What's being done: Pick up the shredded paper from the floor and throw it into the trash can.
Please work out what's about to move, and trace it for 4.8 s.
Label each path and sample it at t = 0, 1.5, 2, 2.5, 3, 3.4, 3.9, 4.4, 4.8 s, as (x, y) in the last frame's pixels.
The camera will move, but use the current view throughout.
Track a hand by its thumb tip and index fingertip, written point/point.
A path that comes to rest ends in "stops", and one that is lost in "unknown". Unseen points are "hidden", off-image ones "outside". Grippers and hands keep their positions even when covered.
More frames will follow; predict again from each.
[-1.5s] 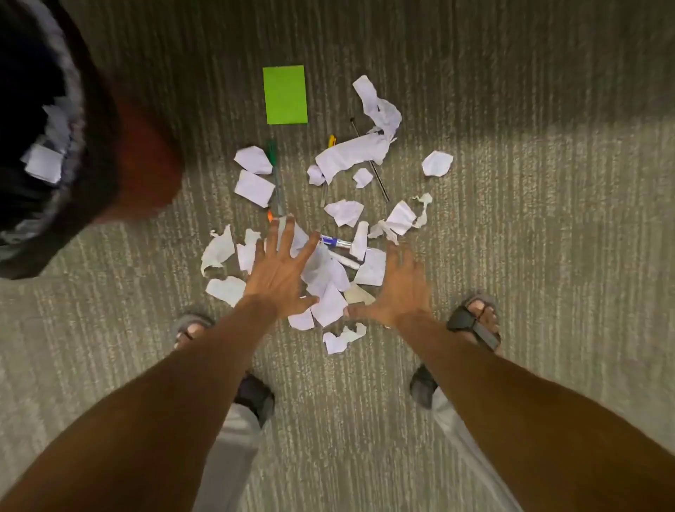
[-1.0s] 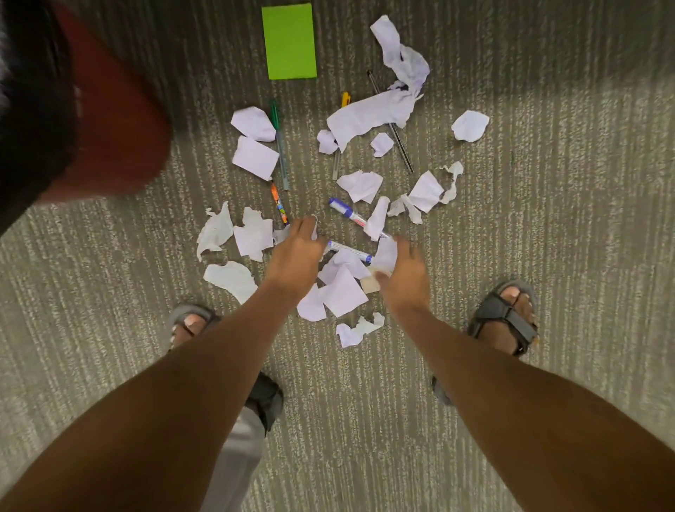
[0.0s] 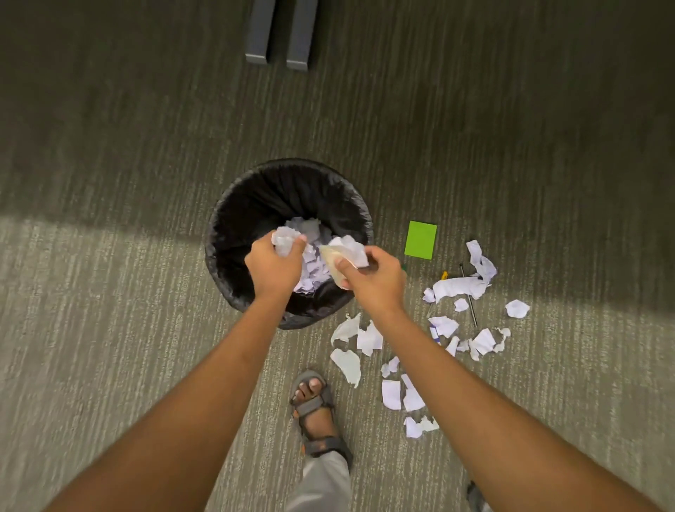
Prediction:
off-white torn paper scraps: (354, 343) (354, 343) (364, 344) (378, 346) (389, 364) (386, 336) (298, 245) hidden hidden
white paper scrap: (412, 394) (412, 394) (411, 374) (412, 372) (408, 383) (419, 352) (335, 254) hidden hidden
left hand: (303, 235)/(292, 241) (354, 378)/(348, 340) (351, 367)/(350, 364) (361, 353)/(368, 344) (373, 358)/(385, 352) (373, 342)/(377, 336) (302, 246)/(282, 245) (377, 285)/(374, 286) (383, 384)/(378, 366)
right hand: (335, 259)/(349, 260) (386, 389)/(428, 381) (400, 388)/(404, 383) (401, 388)/(401, 382) (406, 382)/(407, 375) (407, 343)/(416, 349) (319, 226)/(338, 232) (441, 297)/(445, 295) (448, 387)/(446, 380)

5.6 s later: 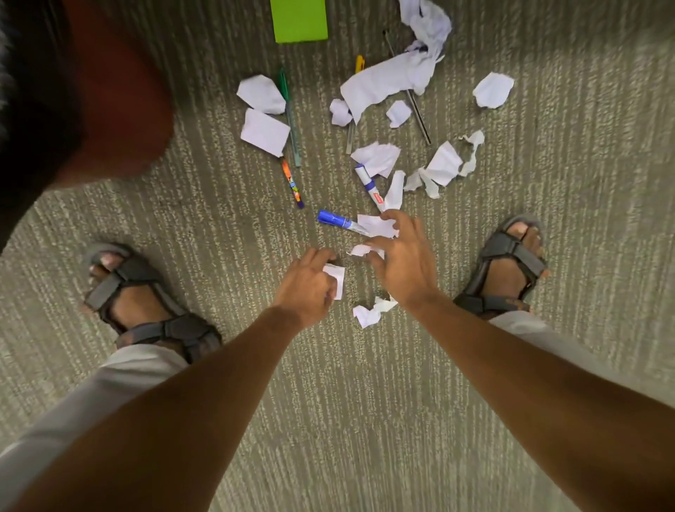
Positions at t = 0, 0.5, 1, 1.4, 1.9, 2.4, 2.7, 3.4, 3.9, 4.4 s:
small rectangular paper scrap: (334, 281) (342, 267) (277, 140) hidden hidden hidden hidden hidden hidden hidden
folded white paper scrap: (260, 94) (260, 94) (260, 94) (260, 94) (268, 104) (285, 103) (311, 109) outside hidden hidden
bunch of torn paper strips: (377, 227) (376, 232) (401, 190) (391, 188) (434, 182) (432, 171) (445, 174) outside hidden hidden
left hand: (329, 296)/(332, 296) (337, 274)/(339, 257) (295, 142)/(279, 141) (273, 132)/(260, 125) (279, 123)/(242, 87) (281, 111)/(268, 106) (317, 129)/(300, 120) outside outside (316, 217)/(313, 204)
right hand: (372, 258)/(370, 245) (376, 239)/(372, 223) (394, 186)/(399, 187) (388, 192)/(397, 184) (418, 195)/(455, 175) (419, 173)/(431, 177) (425, 177)/(436, 184) outside outside (412, 279)/(429, 284)

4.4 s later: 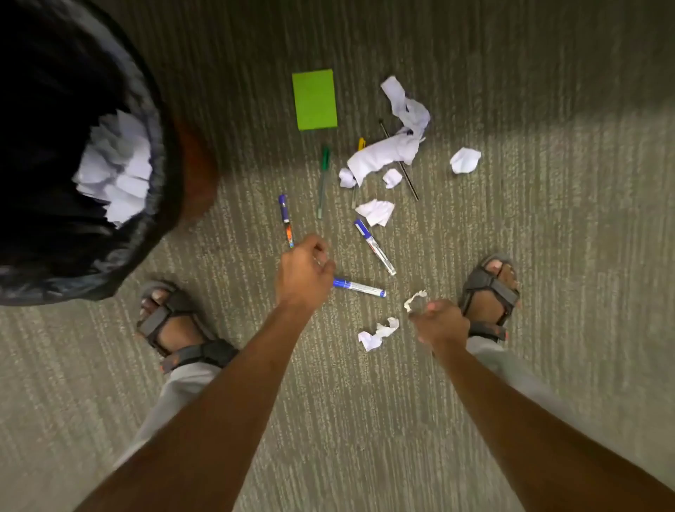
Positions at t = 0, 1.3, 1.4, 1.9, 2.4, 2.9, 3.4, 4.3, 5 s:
long torn paper strip: (382, 154) (382, 154) (382, 154) (395, 148) (398, 151) (384, 135) outside hidden hidden
creased white paper scrap: (376, 212) (391, 214) (390, 215) hidden hidden hidden hidden hidden hidden
rounded white paper scrap: (465, 160) (465, 160) (465, 160) (462, 158) (469, 164) (461, 181) outside hidden hidden
crumpled white paper strip: (415, 115) (415, 115) (415, 115) (415, 115) (415, 115) (415, 115) (415, 115) (415, 115) (395, 123)
left hand: (331, 262)/(329, 253) (383, 223)/(394, 197) (373, 222)/(388, 199) (379, 163)/(380, 155) (373, 174)/(376, 164) (384, 153)/(380, 142) outside (295, 188)/(292, 182) (346, 175)/(344, 177)
right hand: (407, 309)/(421, 313) (391, 321)/(393, 320) (406, 305)/(410, 307) (448, 162)/(472, 147) (461, 169)/(466, 160) (464, 180)/(476, 171) outside (432, 153)/(428, 146) (414, 108)/(419, 109)

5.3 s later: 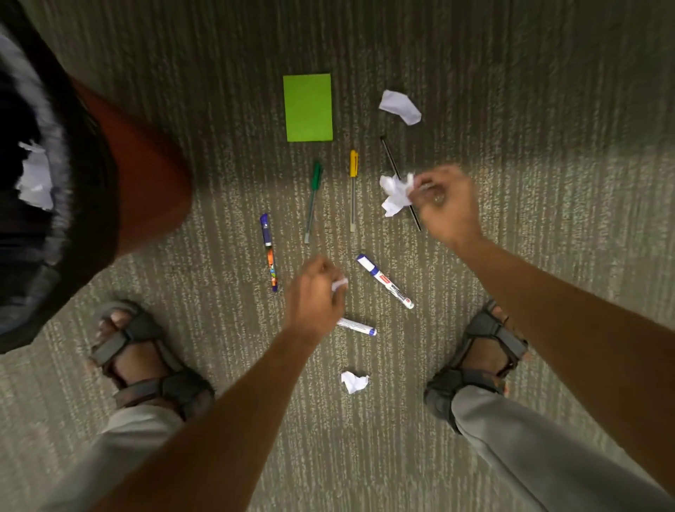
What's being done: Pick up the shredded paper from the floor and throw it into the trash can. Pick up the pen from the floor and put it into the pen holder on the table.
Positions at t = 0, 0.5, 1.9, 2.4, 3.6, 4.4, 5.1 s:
yellow-capped pen: (353, 190) (353, 190) (353, 190) (353, 190) (353, 190) (353, 190) (328, 194)
blue-capped marker: (350, 324) (350, 324) (350, 324) hidden (342, 321) (315, 290) (242, 301)
white marker with red label: (385, 281) (385, 281) (385, 281) (385, 281) (383, 277) (308, 294) (239, 299)
crumpled white paper strip: (398, 194) (380, 220) (414, 159) outside hidden hidden hidden
small crumpled paper scrap: (354, 382) (364, 380) (339, 205) outside hidden hidden hidden
left hand: (345, 281)/(339, 280) (345, 395)/(347, 384) (335, 209)/(326, 200) outside (350, 305)/(327, 323) (323, 260)/(323, 278) (243, 263)/(246, 277)
right hand: (412, 194)/(413, 184) (392, 219)/(385, 218) (402, 162)/(411, 147) unknown

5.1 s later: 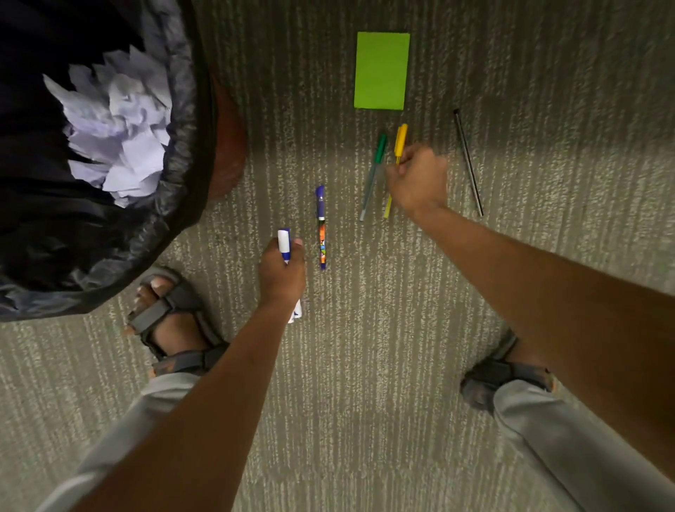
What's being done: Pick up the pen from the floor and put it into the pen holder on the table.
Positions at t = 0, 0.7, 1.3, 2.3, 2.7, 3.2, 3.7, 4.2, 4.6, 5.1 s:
green-capped pen: (372, 176) (319, 220) (369, 226) hidden hidden hidden hidden hidden hidden hidden
yellow-capped pen: (395, 169) (324, 224) (373, 236) hidden hidden hidden hidden hidden hidden hidden
orange patterned pen with purple cap: (322, 227) (340, 230) (358, 233) hidden hidden hidden hidden hidden hidden hidden
blue-capped marker: (293, 277) (284, 284) (302, 317) hidden hidden hidden hidden hidden hidden hidden
white marker with red label: (289, 274) (279, 282) (295, 316) hidden hidden hidden hidden hidden hidden hidden
left hand: (300, 236)/(299, 252) (290, 249)/(294, 259) (308, 282)/(315, 287) unknown
right hand: (395, 166)/(397, 169) (319, 224)/(326, 230) (357, 222)/(360, 234) unknown

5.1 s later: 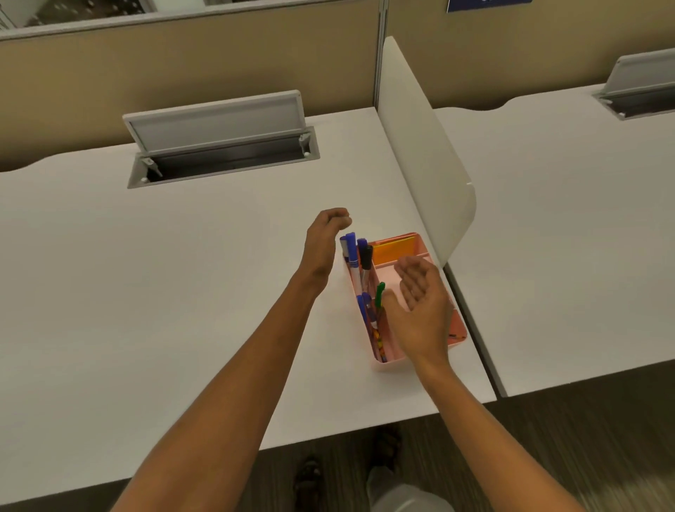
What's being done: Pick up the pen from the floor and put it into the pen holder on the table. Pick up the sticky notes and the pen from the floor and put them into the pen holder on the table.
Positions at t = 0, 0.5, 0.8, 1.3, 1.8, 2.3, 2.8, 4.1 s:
left hand: (342, 223)/(348, 218) (243, 287)/(261, 295) (156, 404)/(195, 411) outside outside outside outside outside
right hand: (382, 290)/(401, 259) (290, 316)/(307, 300) (220, 426)/(224, 414) outside outside outside outside outside

